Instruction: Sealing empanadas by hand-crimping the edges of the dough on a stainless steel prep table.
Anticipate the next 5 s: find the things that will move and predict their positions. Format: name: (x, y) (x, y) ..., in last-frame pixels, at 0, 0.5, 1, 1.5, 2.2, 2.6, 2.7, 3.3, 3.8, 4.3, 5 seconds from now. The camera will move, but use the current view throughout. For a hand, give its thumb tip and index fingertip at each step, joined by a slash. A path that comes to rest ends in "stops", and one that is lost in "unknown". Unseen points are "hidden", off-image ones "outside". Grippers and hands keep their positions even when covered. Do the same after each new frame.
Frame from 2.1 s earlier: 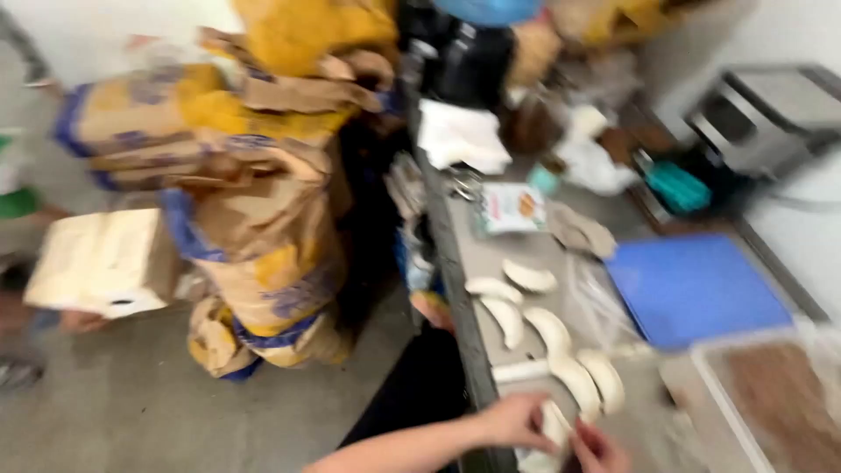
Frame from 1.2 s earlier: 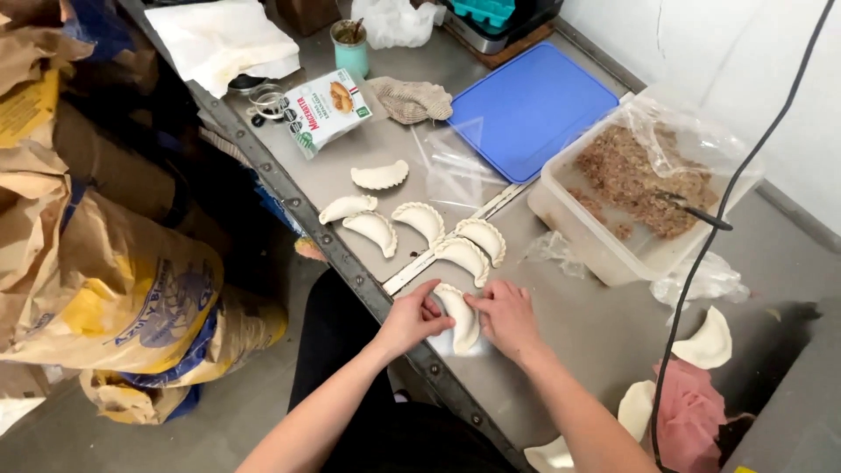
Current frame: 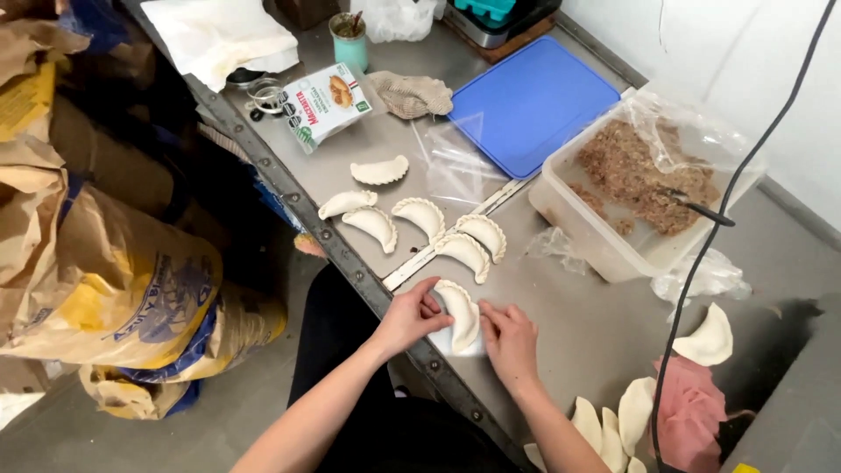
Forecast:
crescent-shaped raw empanada: (461, 314) (469, 298) (476, 282) (460, 312) (456, 313) stops

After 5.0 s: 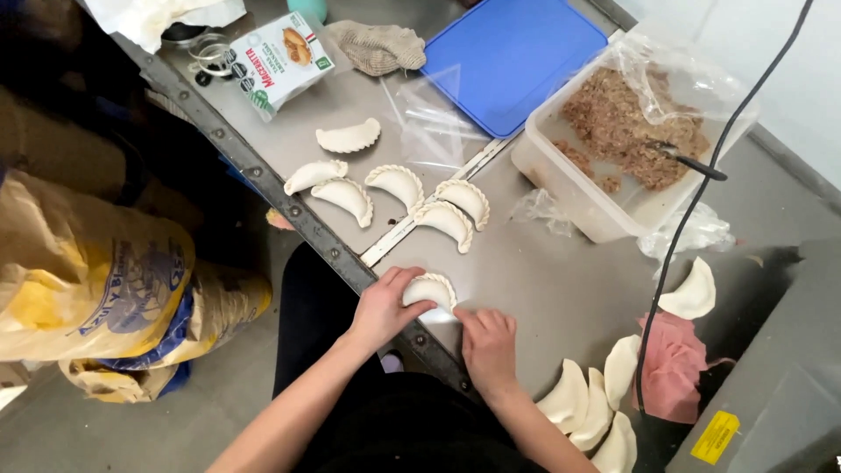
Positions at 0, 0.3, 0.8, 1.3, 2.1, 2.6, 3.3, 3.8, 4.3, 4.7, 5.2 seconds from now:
crescent-shaped raw empanada: (431, 290) (431, 291) (432, 291) (430, 286) (399, 235) stops
crescent-shaped raw empanada: (565, 395) (565, 395) (565, 395) (565, 395) (558, 374) (479, 315) (457, 307) (459, 299) stops
left hand: (434, 306)/(423, 272) (434, 305)/(422, 273) (435, 305)/(424, 273) (430, 300)/(419, 268) (434, 288)/(429, 258) (479, 331)/(471, 280) (463, 306)/(458, 269) stops
right hand: (464, 321)/(454, 313) (466, 323)/(453, 314) (453, 309)/(464, 302) (481, 300)/(497, 276) (565, 346)/(564, 342) (486, 275)/(484, 273) (472, 277)/(464, 266) (480, 293)/(464, 284) (478, 299)/(466, 290) (472, 296)/(472, 288) (474, 306)/(477, 296)

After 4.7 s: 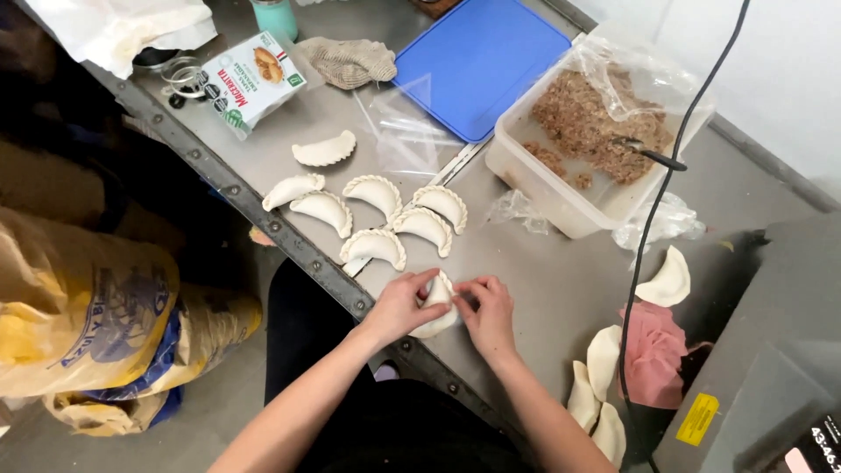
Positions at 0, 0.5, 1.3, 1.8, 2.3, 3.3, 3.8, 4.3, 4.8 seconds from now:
crescent-shaped raw empanada: (439, 304) (441, 302) (436, 309) (437, 312) (443, 297) (446, 312) (445, 313) (444, 317) (451, 323)
left hand: (447, 310)/(436, 273) (448, 311)/(438, 273) (449, 322)/(425, 288) (445, 321)/(431, 286) (451, 304)/(425, 296) (443, 320)/(442, 281) (440, 322)/(436, 282) (436, 329)/(427, 288) (442, 336)/(448, 300)
right hand: (456, 300)/(456, 292) (459, 309)/(461, 299) (460, 320)/(453, 312) (454, 327)/(452, 320) (479, 314)/(472, 300) (468, 332)/(456, 311) (463, 325)/(456, 315) (458, 320)/(460, 308) (466, 328)/(463, 316)

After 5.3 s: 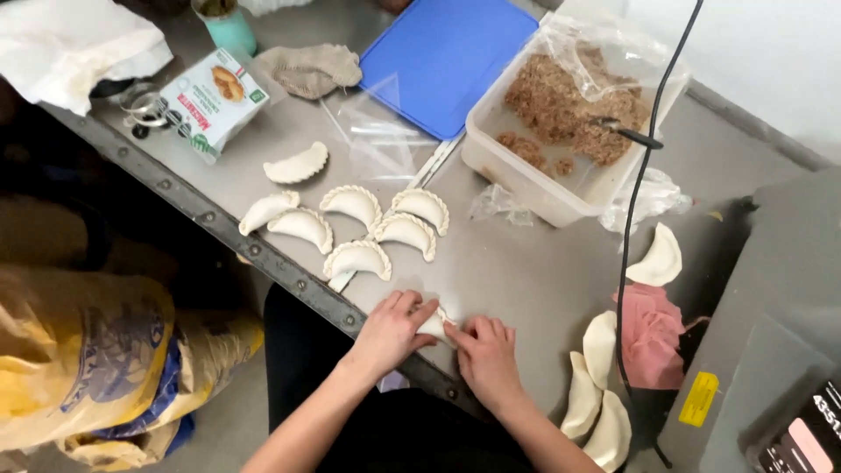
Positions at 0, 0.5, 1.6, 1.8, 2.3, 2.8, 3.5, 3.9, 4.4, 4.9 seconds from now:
crescent-shaped raw empanada: (434, 322) (437, 323) (439, 322) (438, 322) (458, 285) (473, 242) stops
crescent-shaped raw empanada: (581, 395) (581, 395) (581, 395) (581, 395) (581, 395) (557, 364) (448, 322) stops
left hand: (434, 343)/(435, 301) (435, 339)/(435, 300) (435, 341)/(434, 303) (434, 340)/(434, 303) (453, 303)/(460, 264) (432, 298)/(429, 259) (444, 330)/(442, 299) (441, 325)/(437, 304) (451, 326)/(445, 288) (450, 324)/(444, 288)
right hand: (460, 343)/(444, 327) (462, 343)/(452, 334) (455, 338)/(454, 335) (446, 339)/(461, 328) (558, 353)/(555, 342) (576, 341)/(575, 345) (448, 276)/(446, 274) (447, 290)/(446, 289) (459, 300)/(453, 288) (468, 312)/(455, 305)

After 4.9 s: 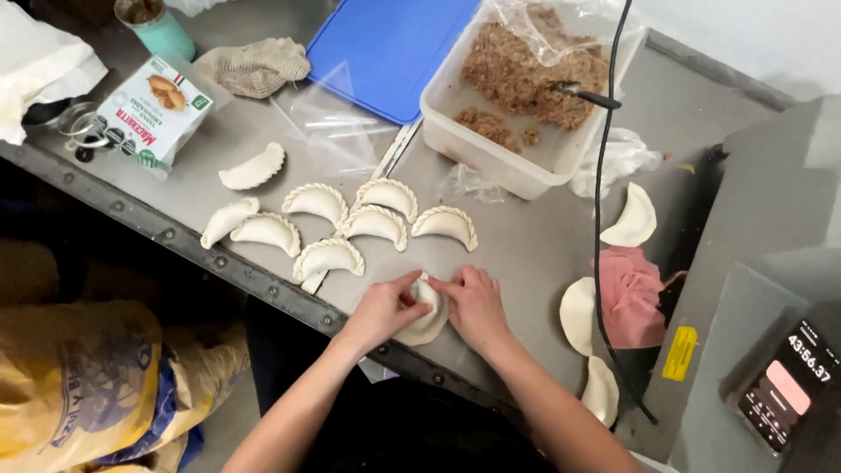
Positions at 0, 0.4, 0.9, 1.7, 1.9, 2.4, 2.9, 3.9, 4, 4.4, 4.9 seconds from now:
crescent-shaped raw empanada: (424, 310) (430, 313) (428, 311) (426, 311) (424, 308) (425, 309) (412, 289) (410, 286) (410, 291) (415, 296) (418, 293)
left hand: (431, 311)/(422, 275) (431, 313)/(423, 276) (430, 316)/(423, 279) (431, 315)/(421, 276) (431, 314)/(421, 274) (431, 315)/(422, 275) (408, 288)/(397, 265) (405, 290)/(395, 269) (405, 292)/(395, 270) (407, 299)/(392, 274) (422, 307)/(411, 276)
right hand: (449, 297)/(435, 291) (447, 295)/(440, 291) (445, 305)/(445, 292) (449, 322)/(443, 311) (455, 332)/(441, 311) (453, 334)/(441, 319) (453, 307)/(446, 294) (429, 277)/(424, 269) (429, 280)/(422, 275) (439, 284)/(432, 273) (446, 299)/(431, 289)

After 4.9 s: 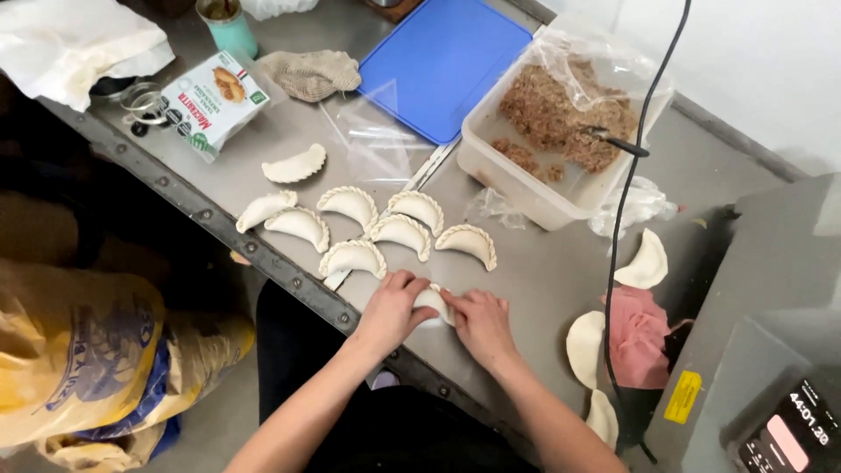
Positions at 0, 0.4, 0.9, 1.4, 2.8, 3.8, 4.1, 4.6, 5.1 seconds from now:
crescent-shaped raw empanada: (434, 304) (437, 306) (438, 307) (437, 311) (438, 309) (391, 267) (323, 217) (315, 221) (315, 221)
crescent-shaped raw empanada: (645, 263) (645, 263) (645, 263) (645, 263) (645, 263) (638, 273) (642, 201) (441, 305) (439, 313)
left hand: (434, 318)/(428, 287) (435, 322)/(429, 289) (442, 327)/(433, 287) (441, 325)/(436, 292) (438, 325)/(437, 292) (390, 283)/(380, 250) (338, 240)/(319, 200) (439, 311)/(426, 282) (446, 315)/(445, 278)
right hand: (458, 314)/(444, 302) (455, 306)/(445, 301) (457, 306)/(451, 293) (467, 321)/(451, 309) (457, 319)/(454, 314) (641, 233)/(647, 237) (659, 210)/(668, 210) (448, 275)/(451, 269) (460, 294)/(446, 287)

